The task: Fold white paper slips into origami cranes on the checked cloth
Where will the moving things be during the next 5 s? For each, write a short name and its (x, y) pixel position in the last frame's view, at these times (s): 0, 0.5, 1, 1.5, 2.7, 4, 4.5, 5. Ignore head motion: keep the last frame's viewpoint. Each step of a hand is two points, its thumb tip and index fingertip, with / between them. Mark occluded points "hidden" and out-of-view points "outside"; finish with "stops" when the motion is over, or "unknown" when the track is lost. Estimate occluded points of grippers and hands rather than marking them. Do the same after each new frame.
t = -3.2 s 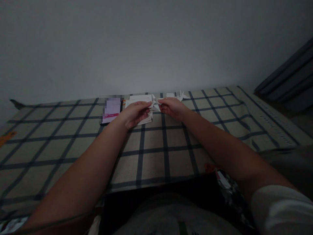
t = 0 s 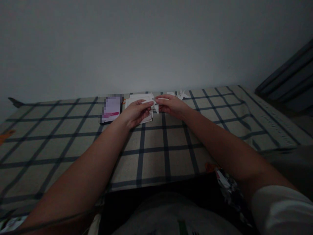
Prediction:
white origami crane: (156, 104) (155, 102) (155, 103) (154, 101) (151, 101) (152, 106) (152, 103) (182, 102)
left hand: (155, 103)/(151, 102) (153, 102)/(151, 101) (154, 104)/(152, 103) (152, 101)/(149, 99) (142, 96)/(142, 93) (153, 104)/(152, 98) (150, 100)/(148, 96) (154, 110)/(155, 106)
right hand: (154, 101)/(154, 101) (155, 101)/(155, 100) (154, 102)/(156, 100) (158, 99)/(157, 96) (156, 103)/(153, 97) (155, 104)/(156, 102) (155, 101)/(156, 102) (188, 101)/(190, 102)

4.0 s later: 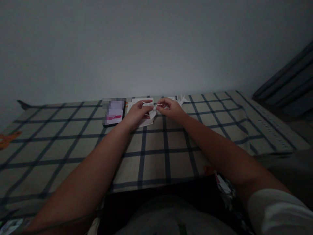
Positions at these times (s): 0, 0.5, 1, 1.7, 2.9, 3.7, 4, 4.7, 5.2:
white origami crane: (154, 110) (154, 107) (182, 107) (190, 110) (193, 109) stops
white printed paper slip: (146, 121) (146, 121) (146, 121) (146, 121) (143, 114) (145, 106) (142, 110) (145, 103) (146, 102)
left hand: (154, 108)/(153, 102) (152, 104)/(150, 100) (155, 114)/(157, 110) (156, 117)/(157, 111) (141, 111)/(147, 111) (142, 121)/(144, 118) (148, 125)/(147, 123) (143, 120)/(141, 117) (142, 115)/(139, 113)
right hand: (156, 108)/(157, 106) (156, 105)/(158, 106) (188, 105)/(190, 107) (193, 108)/(195, 109) (146, 121)/(147, 122) (148, 110)/(150, 112) (148, 111)/(148, 113) (152, 105)/(155, 110) (155, 101)/(155, 107)

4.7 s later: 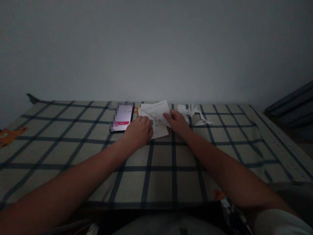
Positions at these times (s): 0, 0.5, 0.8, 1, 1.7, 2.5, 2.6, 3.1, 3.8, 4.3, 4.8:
white printed paper slip: (157, 112) (158, 111) (159, 110) (160, 110) (161, 110) (161, 109) (165, 108) (177, 99) (156, 111) (153, 113) (153, 113)
left hand: (152, 128)/(150, 125) (151, 123)/(148, 120) (151, 123)/(148, 120) (152, 123)/(148, 120) (152, 123)/(148, 120) (152, 123)/(147, 118) (151, 123)/(147, 118) (152, 123)/(148, 118) (152, 109)/(154, 108) (149, 108)/(147, 104) (148, 108)/(146, 103)
right hand: (163, 114)/(165, 119) (167, 111)/(166, 116) (169, 108)/(169, 112) (170, 107)/(169, 111) (172, 108)/(172, 111) (173, 108)/(173, 111) (177, 107)/(176, 110) (190, 102)/(189, 103) (176, 120)/(170, 116) (168, 123)/(165, 117) (168, 123)/(168, 117)

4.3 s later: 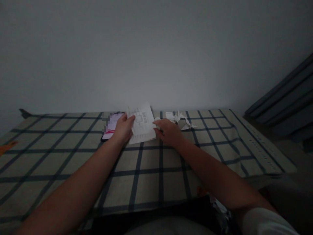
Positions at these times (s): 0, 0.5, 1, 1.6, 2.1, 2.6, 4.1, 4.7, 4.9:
left hand: (138, 117)/(136, 113) (136, 116)/(135, 112) (141, 119)/(140, 114) (143, 121)/(143, 113) (143, 121)/(144, 113) (142, 125)/(147, 113) (152, 126)/(151, 118) (152, 125)/(147, 114) (151, 124)/(147, 114)
right hand: (155, 129)/(153, 123) (156, 129)/(156, 124) (156, 125)/(155, 124) (153, 130)/(151, 129) (156, 128)/(153, 126) (153, 128)/(153, 127) (158, 122)/(160, 120) (156, 123)/(156, 123) (155, 123)/(156, 124)

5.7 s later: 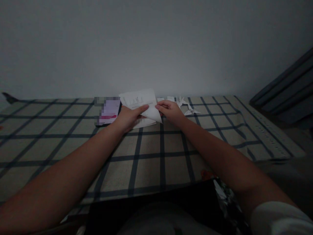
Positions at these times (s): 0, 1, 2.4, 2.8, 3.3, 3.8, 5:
white printed paper slip: (142, 102) (144, 102) (146, 104) (147, 103) (149, 101) (148, 101) (146, 100)
left hand: (149, 107)/(145, 97) (151, 108)/(147, 99) (151, 112)/(151, 104) (149, 108)/(149, 107) (145, 100)/(145, 107) (139, 97)/(138, 102) (146, 106)/(144, 107)
right hand: (155, 107)/(155, 108) (156, 103)/(156, 104) (156, 104)/(156, 107) (157, 102)/(158, 106) (157, 100)/(159, 104) (157, 101)/(159, 104) (154, 107)/(156, 107)

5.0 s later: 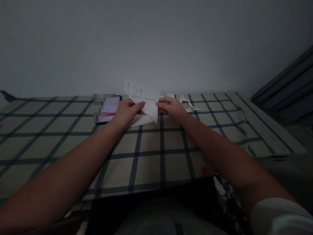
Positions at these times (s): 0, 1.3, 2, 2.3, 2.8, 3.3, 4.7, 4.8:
left hand: (146, 103)/(144, 104) (152, 109)/(151, 112) (151, 108)/(149, 112) (151, 109)/(149, 112) (152, 109)/(150, 111) (151, 109)/(150, 112) stops
right hand: (154, 104)/(156, 104) (156, 98)/(159, 101) (151, 104)/(155, 108) (152, 103)/(155, 108) (153, 100)/(157, 106) stops

